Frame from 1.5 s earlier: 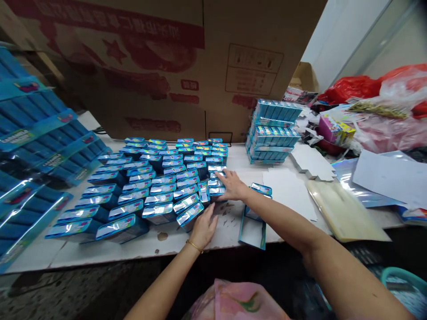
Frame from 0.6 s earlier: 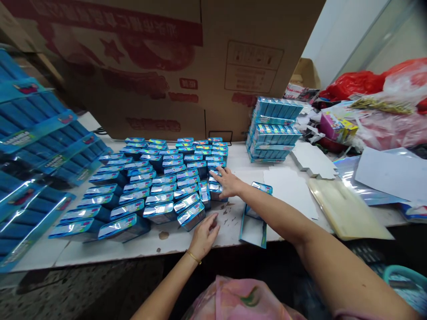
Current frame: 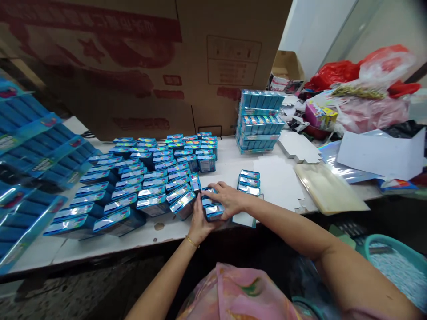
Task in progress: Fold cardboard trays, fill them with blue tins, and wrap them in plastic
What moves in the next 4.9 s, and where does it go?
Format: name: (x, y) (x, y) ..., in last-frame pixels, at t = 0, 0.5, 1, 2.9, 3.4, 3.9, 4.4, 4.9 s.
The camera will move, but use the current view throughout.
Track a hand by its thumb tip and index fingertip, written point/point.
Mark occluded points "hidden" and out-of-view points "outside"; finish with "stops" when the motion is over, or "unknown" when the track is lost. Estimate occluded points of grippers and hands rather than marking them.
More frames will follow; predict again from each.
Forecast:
bunch of blue tins: (213, 204) (213, 205) (250, 212) (255, 209) stops
clear plastic bag: hidden hidden hidden hidden (327, 186) (327, 186) (328, 184) (268, 174)
left hand: (221, 221)/(199, 192) (223, 219)/(203, 197) (251, 226)/(238, 195) (227, 193)/(227, 185) (249, 187)/(241, 179) (248, 194)/(241, 185) (256, 201)/(252, 191) (267, 197)/(271, 177)
right hand: (220, 221)/(201, 192) (224, 199)/(225, 182) (266, 212)/(267, 194) (238, 223)/(235, 195) (320, 197)/(324, 192) (322, 197)/(325, 194) (323, 181)/(324, 186) (270, 179)/(270, 182)

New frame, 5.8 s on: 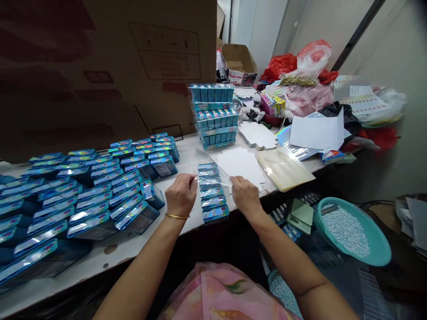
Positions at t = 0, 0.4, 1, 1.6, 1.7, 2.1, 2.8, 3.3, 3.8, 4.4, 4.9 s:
blue cardboard tray: (212, 194) (212, 194) (212, 194) (197, 211) (196, 217) (195, 212) (193, 202) (193, 199) (193, 196) (194, 200) (194, 200)
bunch of blue tins: (213, 204) (213, 204) (213, 204) (198, 223) (197, 230) (194, 224) (191, 213) (192, 208) (192, 205) (193, 210) (193, 210)
clear plastic bag: (215, 172) (206, 157) (198, 138) (192, 167) (193, 170) (197, 168) (197, 164) (197, 163) (197, 161) (197, 173) (200, 187)
left hand: (196, 179)/(195, 179) (189, 164)/(178, 158) (187, 156)/(190, 155) unknown
right hand: (233, 185)/(229, 182) (234, 153)/(234, 142) (218, 150)/(219, 149) (210, 178)/(207, 180) (210, 184)/(209, 181) (216, 188)/(214, 186) (213, 179)/(212, 184) (211, 179)/(208, 182) (210, 180)/(208, 181) (212, 191)/(212, 192) (216, 218)/(219, 223)

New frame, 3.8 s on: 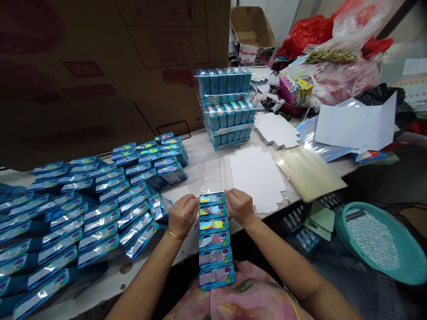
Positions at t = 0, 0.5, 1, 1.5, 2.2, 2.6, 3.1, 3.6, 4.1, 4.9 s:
blue cardboard tray: (215, 238) (216, 245) (216, 245) (216, 245) (216, 245) (216, 245) (213, 225) (213, 162) (230, 94) (229, 94)
bunch of blue tins: (216, 258) (217, 266) (217, 266) (217, 266) (217, 266) (217, 266) (212, 240) (194, 163) (217, 89) (217, 89)
clear plastic bag: (211, 174) (211, 184) (217, 203) (217, 233) (214, 216) (214, 223) (212, 216) (211, 152) (229, 84) (231, 84)
left hand: (198, 203)/(199, 204) (198, 208)/(197, 211) (198, 243)/(194, 251) (200, 290)/(200, 289) (199, 254)/(198, 255) (194, 267)/(197, 272) (201, 257)/(199, 255) (167, 152)/(163, 152) (205, 74)/(203, 69) (208, 65)/(197, 62)
right hand: (228, 196)/(224, 196) (228, 203)/(228, 204) (235, 239)/(238, 244) (240, 276)/(246, 276) (219, 267)/(210, 262) (226, 268)/(220, 272) (209, 178)/(214, 174) (243, 118)/(249, 122) (263, 63)/(262, 68) (266, 177)/(262, 172)

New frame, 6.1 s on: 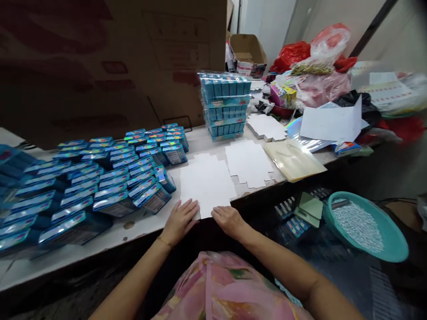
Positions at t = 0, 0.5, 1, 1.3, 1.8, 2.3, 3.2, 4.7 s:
white and blue cardboard tray blank: (207, 184) (208, 185) (210, 183) (205, 182) (209, 181) (208, 175) (207, 175) (206, 221)
left hand: (197, 220)/(201, 205) (198, 206)/(199, 206) (205, 204)/(202, 209) (208, 201)/(205, 206) (211, 201)/(210, 205) (213, 200)/(211, 203) (213, 203)/(213, 203) (197, 193)/(199, 192)
right hand: (215, 215)/(212, 214) (220, 220)/(213, 216) (231, 199)/(225, 201) (216, 198)/(219, 203) (216, 197)/(218, 200) (220, 208)/(215, 205) (220, 201)/(212, 196) (211, 190)/(203, 192)

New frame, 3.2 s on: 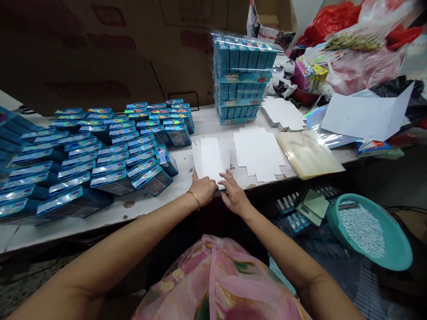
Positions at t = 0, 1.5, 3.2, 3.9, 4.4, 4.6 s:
white and blue cardboard tray blank: (212, 162) (206, 209) (207, 211) (200, 206) (219, 175) (219, 177)
left hand: (217, 193)/(217, 192) (200, 180)/(202, 179) (198, 171)/(199, 177) (198, 184)/(188, 170) (212, 191)/(212, 177) (209, 185)/(211, 176)
right hand: (224, 192)/(216, 186) (215, 179)/(206, 179) (203, 176)/(210, 174) unknown

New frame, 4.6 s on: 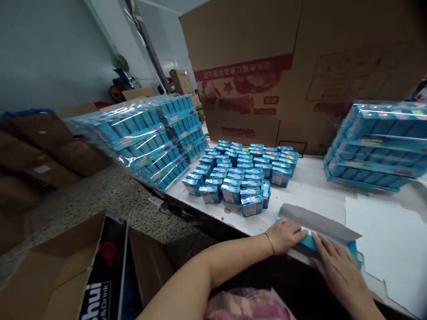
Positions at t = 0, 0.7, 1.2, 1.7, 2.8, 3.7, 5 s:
white and blue cardboard tray blank: (318, 238) (307, 234) (316, 235) (339, 250) (311, 240) (308, 239) (299, 220)
left hand: (300, 238)/(306, 231) (302, 256)/(292, 254) (298, 228)/(299, 211) (313, 241)/(319, 227) (297, 248)/(291, 244) unknown
right hand: (314, 253)/(311, 235) (314, 256)/(314, 258) (330, 239)/(323, 233) (336, 228)/(337, 215) (317, 260)/(319, 261) (332, 234)/(326, 233) (266, 188)/(266, 188)

